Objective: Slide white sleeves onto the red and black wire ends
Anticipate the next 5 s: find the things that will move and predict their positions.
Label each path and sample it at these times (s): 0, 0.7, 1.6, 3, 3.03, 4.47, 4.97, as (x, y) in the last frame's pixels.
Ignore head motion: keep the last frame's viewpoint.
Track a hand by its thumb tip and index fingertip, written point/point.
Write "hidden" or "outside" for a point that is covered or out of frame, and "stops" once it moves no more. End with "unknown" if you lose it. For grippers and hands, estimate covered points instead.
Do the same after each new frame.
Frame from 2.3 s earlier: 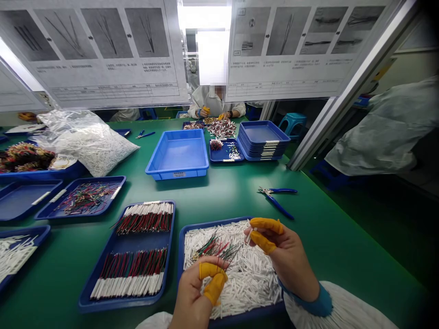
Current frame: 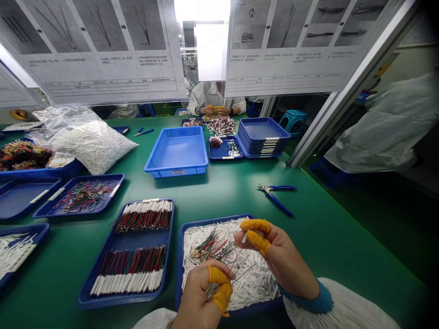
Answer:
small bunch of colored wires: (230, 271) (231, 271) (230, 270) (228, 268) (228, 268) (231, 271) (231, 283)
few white sleeves: (245, 237) (234, 255) (228, 265) (228, 275) (228, 275) hidden hidden
left hand: (230, 285)/(235, 289) (230, 284)/(235, 287) (232, 282)/(237, 286) (232, 282)/(234, 290) (232, 282)/(233, 291) (244, 281)/(244, 281) (230, 292)/(233, 293)
right hand: (246, 232)/(242, 227) (235, 254)/(231, 253) (227, 268)/(233, 267) (225, 268)/(225, 267) (226, 267)/(225, 265) unknown

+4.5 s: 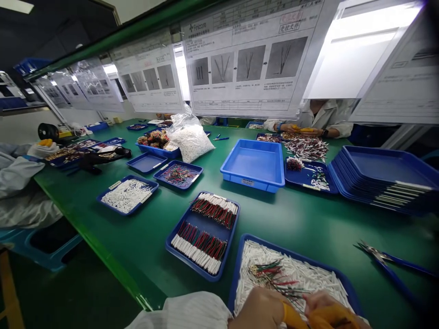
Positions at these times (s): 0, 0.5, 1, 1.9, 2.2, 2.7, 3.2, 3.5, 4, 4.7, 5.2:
small bunch of colored wires: (302, 315) (310, 328) (189, 244) hidden hidden hidden hidden hidden hidden hidden hidden
small bunch of colored wires: hidden hidden hidden (300, 286) (313, 300) (320, 308) (322, 311) (323, 313) outside (303, 300) (302, 294)
left hand: outside outside (189, 255)/(195, 252) (282, 293)/(296, 297) (303, 317)/(311, 309) (315, 320)/outside (313, 324)/outside (316, 327)/outside outside (297, 309)/(306, 320) (304, 308)/(304, 317)

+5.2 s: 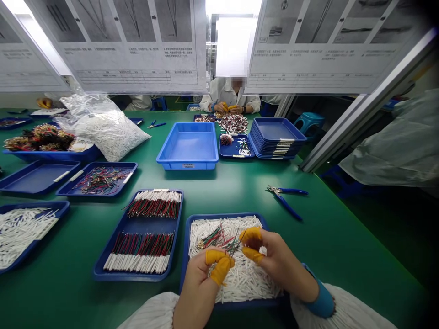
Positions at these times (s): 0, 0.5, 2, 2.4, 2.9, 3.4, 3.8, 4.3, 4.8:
small bunch of colored wires: (231, 250) (234, 251) (240, 262) (241, 263) (247, 271) (247, 271) (241, 265) (241, 264) (240, 261)
few white sleeves: (261, 249) (249, 237) (259, 232) (258, 234) (254, 239) (251, 243) (258, 235) (254, 242) (251, 245)
left hand: (233, 261)/(234, 267) (234, 262)/(235, 261) (237, 273)/(241, 276) (238, 276)/(242, 281) (241, 285)/(247, 292) (241, 282)/(246, 290) (237, 274)/(240, 283) (238, 272)/(241, 277) (235, 270)/(241, 272)
right hand: (245, 250)/(242, 249) (247, 243)/(245, 234) (262, 230)/(258, 223) (261, 230)/(257, 224) (254, 237)/(252, 232) (250, 244)/(245, 240) (261, 234)/(254, 226) (255, 241)/(248, 234) (248, 253)/(243, 252)

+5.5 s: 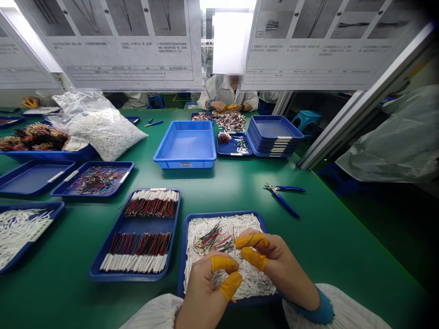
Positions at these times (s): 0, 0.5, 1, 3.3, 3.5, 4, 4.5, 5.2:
small bunch of colored wires: (237, 261) (238, 268) (234, 265) (118, 264) hidden hidden hidden hidden
small bunch of colored wires: hidden hidden hidden hidden hidden hidden (221, 250) (230, 246)
few white sleeves: (239, 251) (238, 264) (234, 264) hidden hidden hidden hidden hidden
left hand: (238, 274)/(240, 274) (238, 279)/(242, 282) (238, 273)/(238, 285) (118, 281)/(125, 269) (120, 281)/(128, 269) (159, 270)/(165, 262) (203, 266)/(212, 273) (229, 258)/(230, 248)
right hand: (240, 252)/(236, 250) (236, 258)/(238, 257) (235, 262)/(238, 267) (241, 260)/(234, 252) (239, 257)/(232, 251) (236, 250)/(224, 255) (238, 241)/(234, 252) (235, 240)/(232, 243)

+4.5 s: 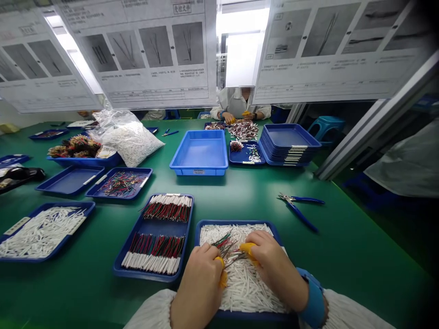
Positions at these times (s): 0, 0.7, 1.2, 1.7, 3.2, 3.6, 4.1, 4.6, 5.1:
small bunch of colored wires: (233, 258) (242, 253) (241, 260) (247, 265) (233, 250) (233, 252) (237, 254) (242, 261) (240, 259)
few white sleeves: hidden hidden hidden hidden hidden (258, 262) (257, 257) (254, 255) (268, 234)
left hand: (215, 272)/(223, 280) (240, 266)/(242, 257) (248, 274)/(240, 286) (251, 281)/(248, 297) (236, 263)/(237, 271) (236, 264)/(237, 274) (243, 268)/(246, 263) (241, 277)/(246, 267) (242, 272)/(246, 275)
right hand: (250, 251)/(246, 261) (247, 248)/(244, 250) (258, 244)/(256, 246) (256, 250)/(252, 254) (251, 271)/(252, 285) (260, 266)/(255, 273) (245, 259)/(245, 260) (245, 257)/(243, 260) (265, 235)/(265, 233)

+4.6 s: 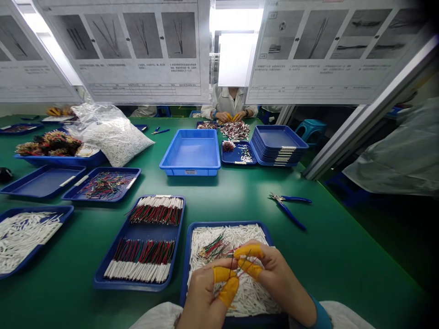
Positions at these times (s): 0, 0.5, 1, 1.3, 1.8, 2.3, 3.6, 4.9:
small bunch of colored wires: (235, 265) (233, 263) (234, 264) (233, 264) (234, 271) (238, 278) stops
few white sleeves: (247, 259) (261, 237) (260, 241) (256, 243) (257, 242) (255, 245) (252, 252) (239, 268)
left hand: (234, 282)/(239, 271) (235, 277)/(239, 279) (235, 276)/(238, 281) (235, 277)/(238, 279) (235, 285)/(239, 287) (238, 295)/(246, 300) (235, 285)/(242, 289) (243, 287)/(246, 296)
right hand: (238, 260)/(236, 264) (259, 238)/(258, 235) (257, 242)/(257, 237) (256, 244)/(252, 232) (259, 241)/(254, 235) (253, 246)/(251, 238) (249, 255)/(244, 248) (237, 271)/(242, 278)

